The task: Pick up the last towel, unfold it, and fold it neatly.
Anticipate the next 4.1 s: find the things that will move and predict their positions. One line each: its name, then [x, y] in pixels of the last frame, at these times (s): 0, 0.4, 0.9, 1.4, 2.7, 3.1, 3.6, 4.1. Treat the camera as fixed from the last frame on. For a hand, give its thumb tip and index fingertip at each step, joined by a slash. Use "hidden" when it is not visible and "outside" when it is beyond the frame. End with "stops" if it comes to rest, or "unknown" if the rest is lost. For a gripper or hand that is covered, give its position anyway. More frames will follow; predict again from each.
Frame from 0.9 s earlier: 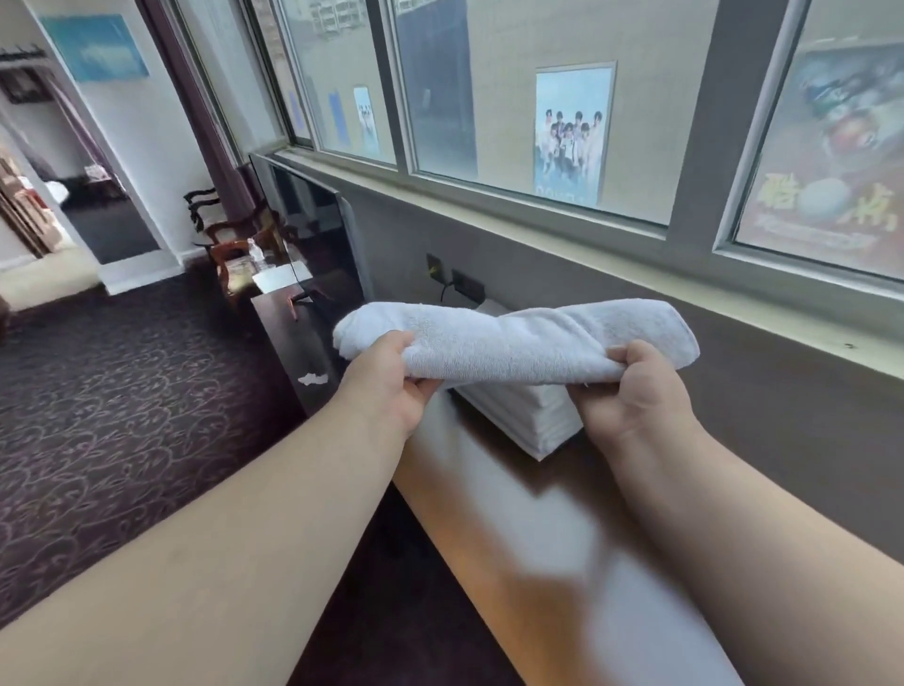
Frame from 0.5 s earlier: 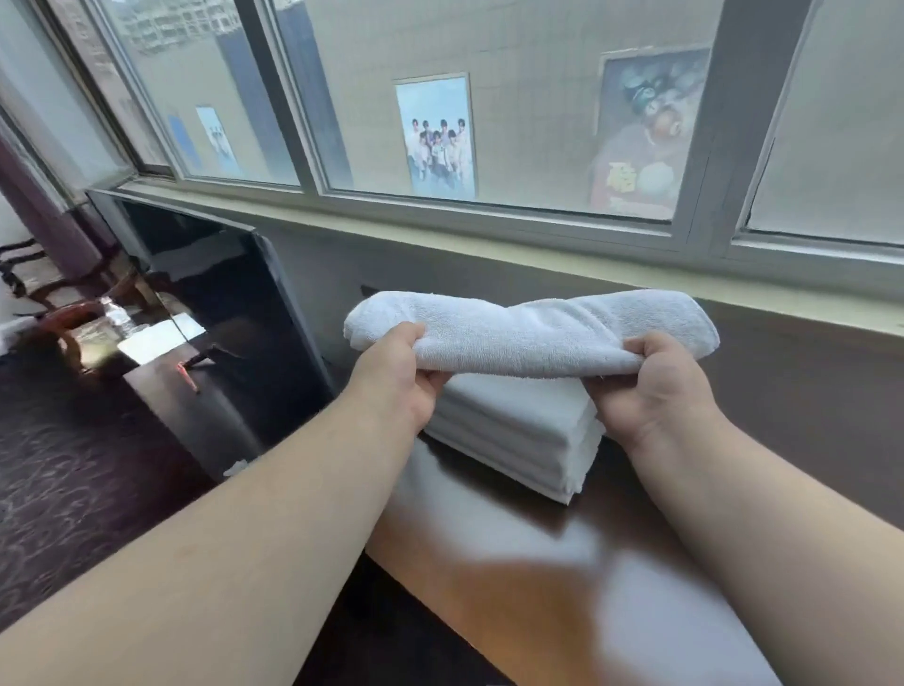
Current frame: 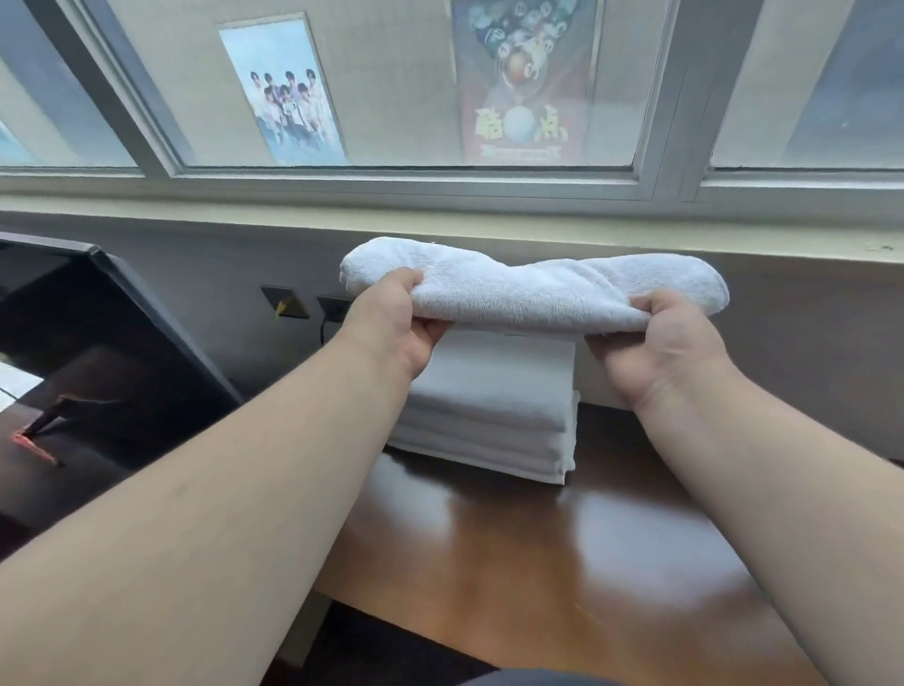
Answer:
folded white towel: [531, 289] [502, 272] [472, 331] [467, 357] [472, 360] [473, 355] [503, 380] [485, 371]
left hand: [429, 276]/[428, 275] [420, 260]/[420, 259] [411, 321]/[412, 319] [376, 334]/[382, 342] [391, 315]/[385, 317] [457, 331]/[470, 309] [557, 333]/[562, 330] [560, 334]/[570, 317]
right hand: [619, 315]/[618, 287] [572, 284]/[569, 268] [531, 350]/[536, 339] [564, 361]/[555, 366] [566, 332]/[575, 345] [570, 347]/[571, 360] [569, 397]/[573, 395] [559, 391]/[571, 378]

